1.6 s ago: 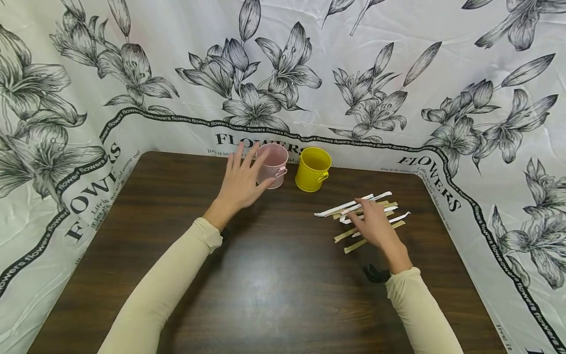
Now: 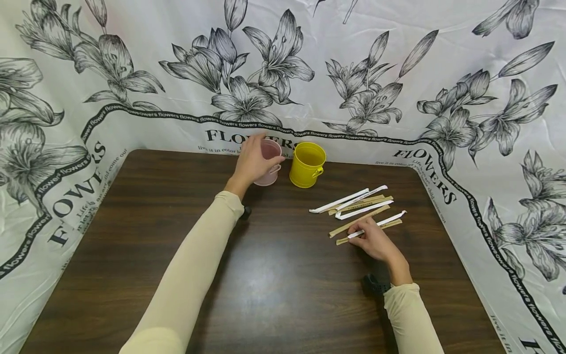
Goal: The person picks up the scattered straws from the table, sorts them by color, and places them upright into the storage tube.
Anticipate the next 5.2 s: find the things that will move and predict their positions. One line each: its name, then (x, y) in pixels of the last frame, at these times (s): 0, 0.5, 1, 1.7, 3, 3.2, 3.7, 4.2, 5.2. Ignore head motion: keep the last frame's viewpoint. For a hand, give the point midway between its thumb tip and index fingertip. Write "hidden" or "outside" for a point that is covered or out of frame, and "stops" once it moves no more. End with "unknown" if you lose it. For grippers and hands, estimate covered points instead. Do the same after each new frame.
white paper-wrapped straw: (377, 224) (378, 220) (373, 211) (352, 185) (296, 147) (289, 150) (285, 146) stops
right hand: (345, 238) (347, 233) (353, 218) (358, 181) (309, 133) (307, 132) (323, 152) (340, 202) (344, 217)

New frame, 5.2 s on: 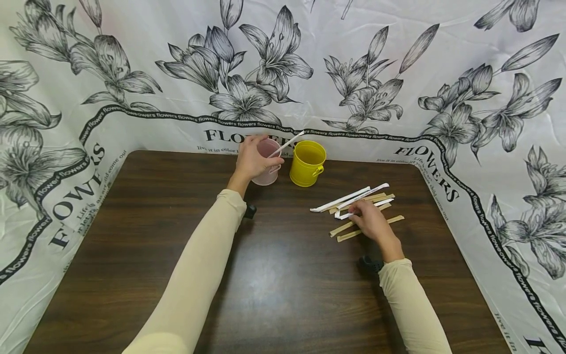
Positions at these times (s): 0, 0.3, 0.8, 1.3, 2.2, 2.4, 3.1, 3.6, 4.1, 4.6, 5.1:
white paper-wrapped straw: (363, 210) (365, 212) (362, 213) (358, 191) (326, 153) (312, 147) (288, 147) (284, 151) stops
right hand: (344, 215) (344, 217) (339, 214) (342, 189) (336, 150) (320, 143) (290, 141) (299, 150) (329, 180) (340, 197) (341, 199)

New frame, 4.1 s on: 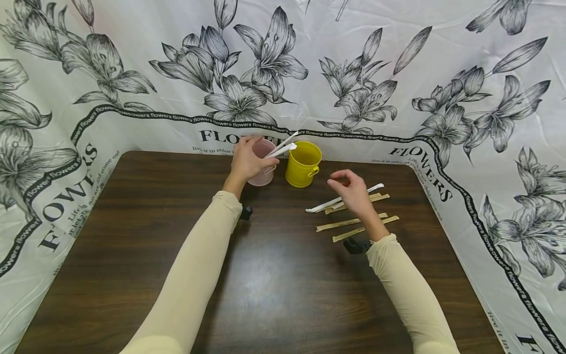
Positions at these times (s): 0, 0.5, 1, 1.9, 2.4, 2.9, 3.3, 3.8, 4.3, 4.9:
white paper-wrapped straw: (336, 201) (336, 201) (339, 203) (344, 205) (335, 193) (333, 173) (332, 161) (294, 151) (289, 151) (280, 155)
right hand: (324, 180) (336, 198) (336, 199) (335, 206) (328, 191) (325, 174) (323, 162) (287, 150) (281, 149) (297, 170)

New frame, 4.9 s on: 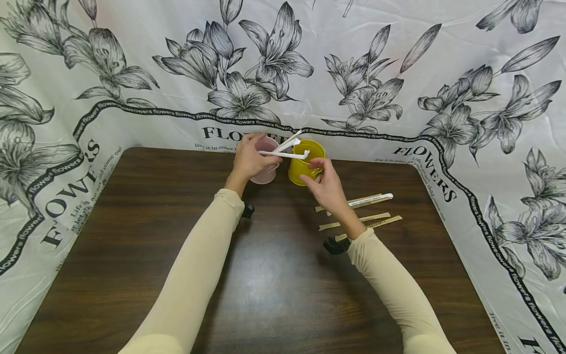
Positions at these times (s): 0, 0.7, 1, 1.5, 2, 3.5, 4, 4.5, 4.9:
white paper-wrapped straw: (363, 202) (363, 202) (364, 203) (364, 208) (361, 207) (355, 173) (326, 150) (292, 149) (287, 149)
right hand: (301, 169) (346, 202) (346, 205) (343, 210) (339, 208) (351, 168) (330, 150) (296, 145) (286, 147)

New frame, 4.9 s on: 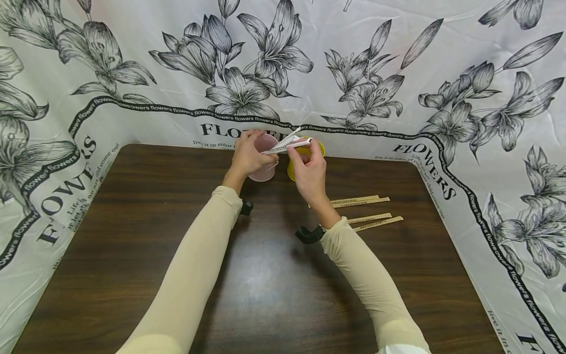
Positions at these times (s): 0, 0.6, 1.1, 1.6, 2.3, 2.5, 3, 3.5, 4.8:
brown paper-wrapped straw: (356, 220) (356, 220) (356, 220) (356, 220) (359, 225) (359, 225) (361, 225) (362, 226) (376, 186)
left hand: (265, 144) (265, 143) (266, 142) (265, 144) (279, 157) (298, 173) (311, 154) (307, 146) (310, 150)
right hand: (285, 144) (304, 147) (341, 196) (347, 227) (347, 227) (347, 229) (347, 229) (346, 232) (364, 189)

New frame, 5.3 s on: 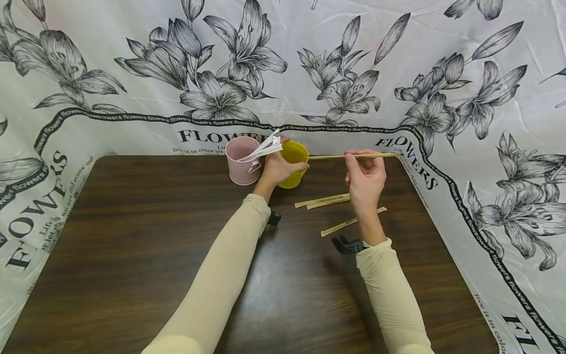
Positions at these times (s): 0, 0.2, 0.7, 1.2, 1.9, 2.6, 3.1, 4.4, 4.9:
brown paper-wrapped straw: (353, 156) (338, 149) (326, 150) (312, 159) stops
brown paper-wrapped straw: (354, 221) (354, 221) (354, 221) (354, 221) (354, 221) (354, 224) (353, 228) (347, 170) (331, 153)
right hand: (347, 154) (331, 146) (318, 147) (325, 162) (336, 226) (331, 231) (326, 234) (356, 166) (340, 148)

